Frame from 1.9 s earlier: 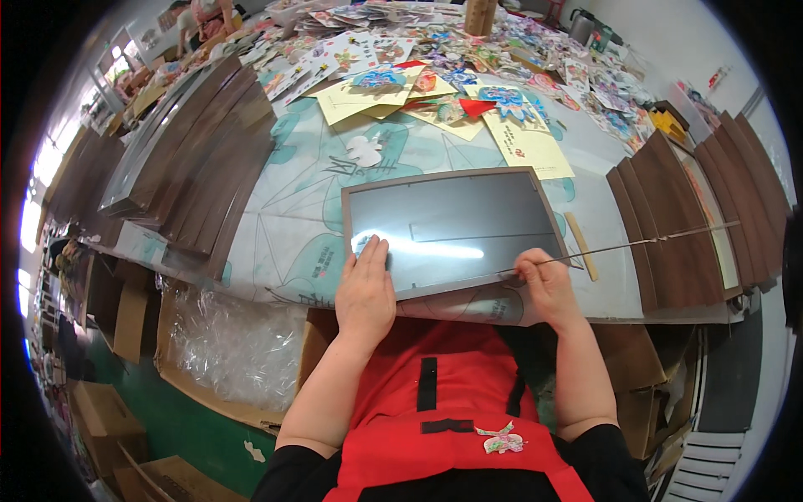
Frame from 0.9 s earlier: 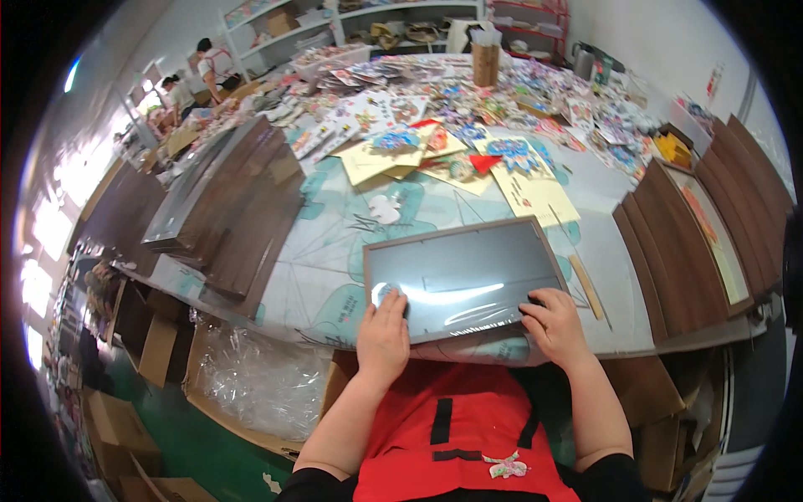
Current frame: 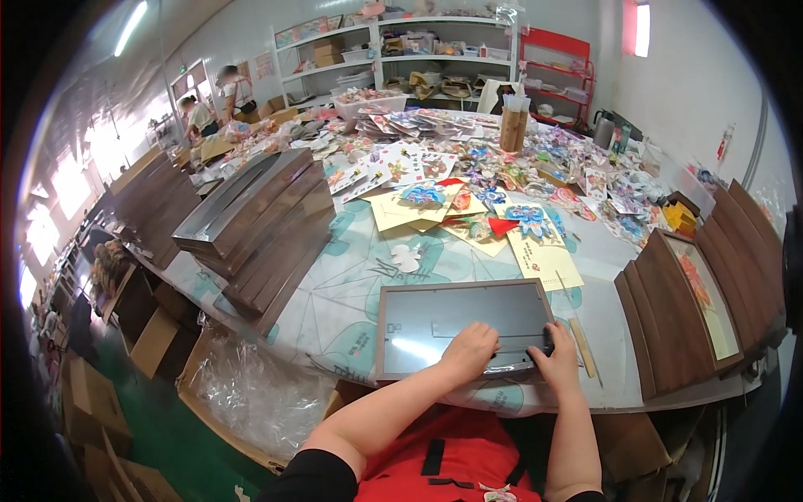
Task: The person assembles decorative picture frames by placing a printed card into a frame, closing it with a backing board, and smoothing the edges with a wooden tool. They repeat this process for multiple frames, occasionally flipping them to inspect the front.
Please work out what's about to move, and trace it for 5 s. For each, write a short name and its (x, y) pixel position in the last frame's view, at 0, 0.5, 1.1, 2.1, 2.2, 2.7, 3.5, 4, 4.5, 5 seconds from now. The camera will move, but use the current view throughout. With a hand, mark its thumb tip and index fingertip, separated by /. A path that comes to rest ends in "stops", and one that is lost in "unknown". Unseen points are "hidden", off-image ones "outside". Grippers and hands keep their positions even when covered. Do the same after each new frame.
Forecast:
brown wooden picture frame: (464, 329) (464, 330) (463, 328) (465, 329) (465, 330) (461, 339) (461, 346) (505, 274) (609, 277) (599, 283)
black backing board with stand: (464, 325) (464, 325) (463, 327) (465, 329) (465, 330) (461, 339) (461, 346) hidden hidden hidden
clear plastic wrap: (469, 331) (476, 330) (373, 332) (362, 347) (363, 347) (364, 371) (412, 422) (462, 299) (478, 374) (303, 345)
left hand: (496, 347)/(490, 345) (502, 338)/(498, 332) (293, 308)/(305, 303) (400, 378)/(402, 368) (400, 378)/(401, 372) (398, 405)/(399, 401) (403, 408)/(403, 395) (490, 352)/(503, 338) (431, 382)/(430, 377) (262, 381)/(257, 370)
right hand: (534, 346)/(546, 331) (533, 328)/(544, 317) (521, 336)/(536, 314) (528, 340)/(543, 320) (528, 341)/(543, 320) (526, 344)/(540, 322) (490, 382)/(501, 355) (514, 377)/(543, 328) (592, 347)/(615, 324) (582, 360)/(608, 335)

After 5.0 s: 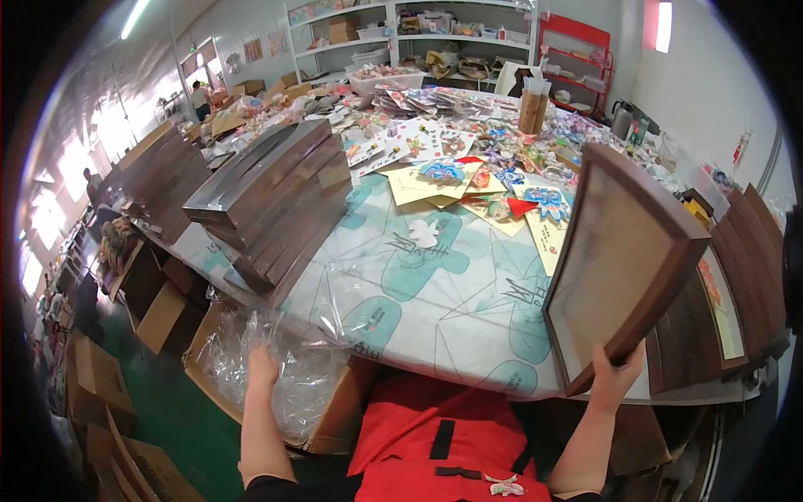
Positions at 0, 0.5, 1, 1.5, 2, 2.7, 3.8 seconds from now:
brown wooden picture frame: (617, 270) (478, 319) (474, 324) stops
flat wooden tool: (595, 333) (595, 333) (595, 333) (595, 333) (595, 333) (595, 330) (458, 357)
clear plastic wrap: (314, 320) (307, 311) (322, 321) (307, 324) (277, 371) stops
left hand: (271, 357)/(266, 345) (316, 343)/(302, 312) (331, 383)/(326, 373) (312, 338)/(311, 320) (315, 405)/(309, 393) (376, 363)/(376, 342) (426, 373)/(432, 338)
right hand: (598, 346)/(624, 323) (501, 380)/(499, 350) (489, 375)/(483, 357) (484, 378)/(480, 357) (477, 380)/(476, 360) (606, 348)/(608, 346) (480, 360)/(484, 359)

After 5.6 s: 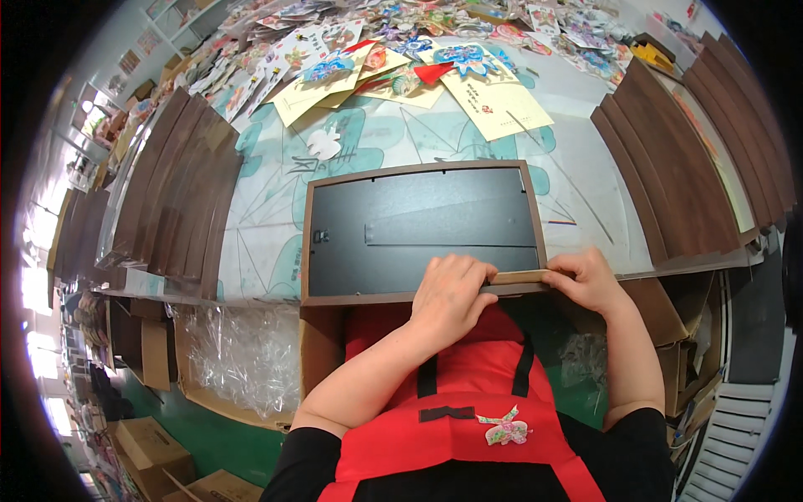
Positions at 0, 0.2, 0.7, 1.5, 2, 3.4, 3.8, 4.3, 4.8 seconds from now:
flat wooden tool: (524, 277) (525, 288) (391, 250) (330, 253) (391, 197) (518, 208) (498, 209) (338, 256) (380, 199)
left hand: (490, 298)/(490, 275) (489, 300)/(492, 279) (316, 260)/(305, 238) (320, 263)/(310, 238) (319, 266)/(310, 237) (313, 266)/(309, 241) (312, 266)/(306, 243) (319, 264)/(312, 242) (319, 255)/(314, 245)
right hand: (545, 278)/(551, 275) (557, 293)/(559, 286) (424, 258)/(406, 245) (356, 256)/(346, 248) (409, 215)/(402, 197) (531, 228)/(529, 208) (513, 233)/(508, 212) (363, 266)/(351, 255) (414, 225)/(399, 211)

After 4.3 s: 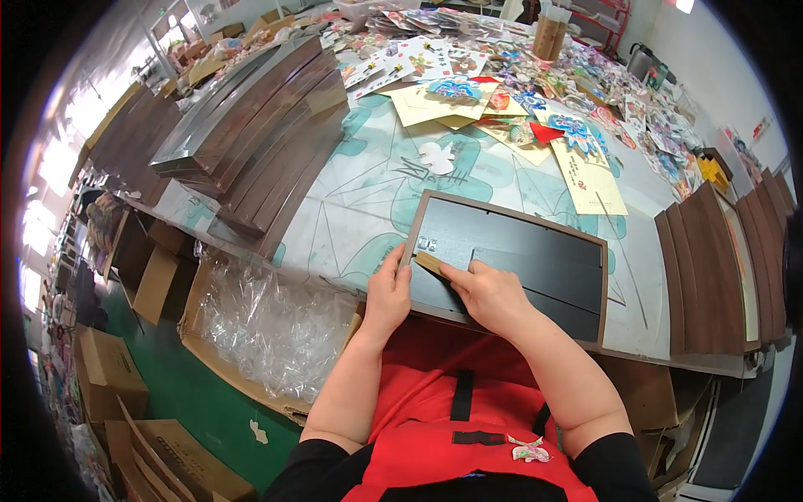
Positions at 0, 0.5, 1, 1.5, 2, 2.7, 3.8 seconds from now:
brown wooden picture frame: (507, 267) (504, 268) (509, 271) (506, 271) (508, 273) (521, 278) (518, 259)
black backing board with stand: (507, 266) (504, 267) (510, 269) (506, 270) (508, 272) (521, 278) (518, 259)
flat wooden tool: (437, 267) (500, 233) (635, 282) (633, 290) stops
left hand: (405, 267)/(402, 244) (411, 260)/(404, 248) (418, 241)/(403, 231) (479, 209)/(475, 200) (452, 220)/(448, 191) (459, 244)/(440, 211) (516, 367)/(530, 340)
right hand: (456, 285)/(447, 272) (519, 266)/(511, 249) (628, 291)/(635, 278) (539, 230)/(544, 225) (541, 223)/(546, 227) (572, 280)/(583, 290) (558, 283)/(563, 294)

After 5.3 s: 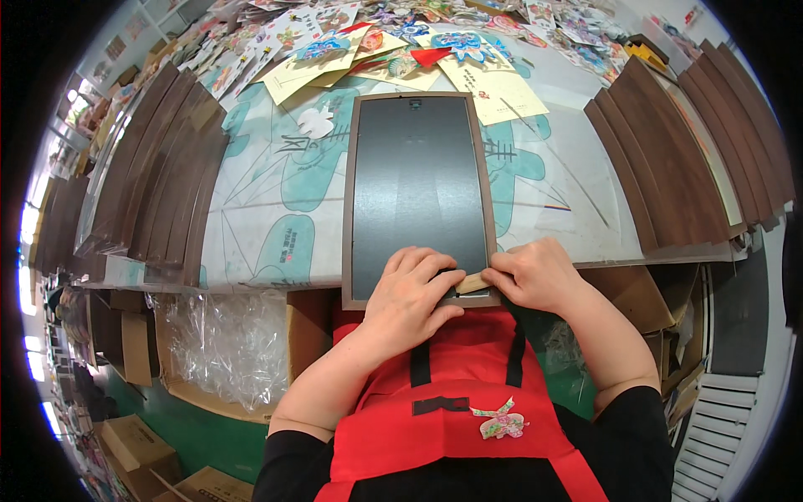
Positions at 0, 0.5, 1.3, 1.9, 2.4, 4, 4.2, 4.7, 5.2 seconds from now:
brown wooden picture frame: (418, 198) (418, 197) (412, 194) (401, 200) stops
black backing board with stand: (418, 198) (418, 197) (407, 196) (390, 207) (391, 209) (391, 209) (390, 209) (390, 207) (396, 202)
flat wooden tool: (476, 282) (486, 288) (576, 207) stops
left hand: (455, 311)/(460, 274) (455, 306)/(454, 285) (361, 236)/(351, 219) (370, 230)/(359, 214) stops
right hand: (490, 276)/(510, 276) (526, 279)/(521, 271) (468, 303)/(471, 288) (465, 291)/(467, 281) stops

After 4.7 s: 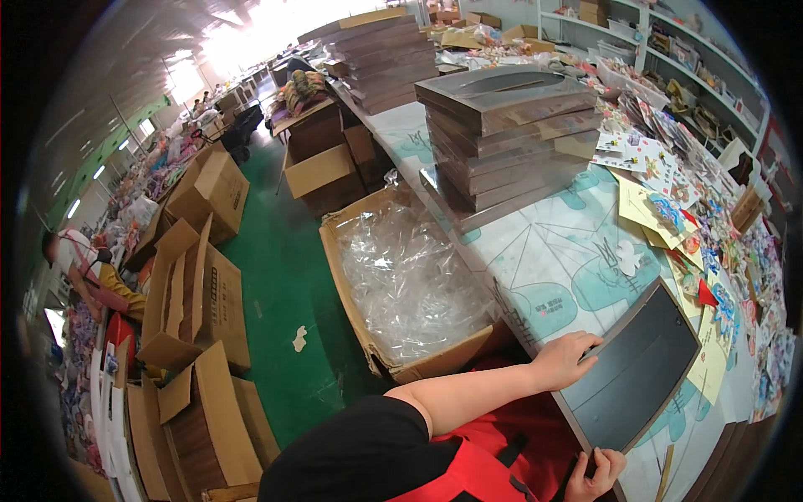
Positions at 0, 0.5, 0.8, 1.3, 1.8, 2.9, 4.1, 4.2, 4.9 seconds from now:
brown wooden picture frame: (629, 369) (627, 368) (629, 371) (633, 373) (627, 374) (623, 375) (615, 372) (615, 369) (648, 389)
black backing board with stand: (629, 369) (628, 368) (629, 371) (640, 375) (650, 386) (575, 291) stops
yellow card with red-orange decoration: hidden hidden hidden (691, 243) (691, 243) (691, 243) (691, 229) (691, 229) (604, 344)
right hand: (588, 449)/(597, 449) (588, 449)/(598, 448) (587, 453)/(599, 450) (595, 461)/(605, 458) (634, 442)/(639, 437) (632, 444)/(634, 441) (631, 446)/(634, 441) (633, 446)/(636, 442) (632, 375)/(641, 356)

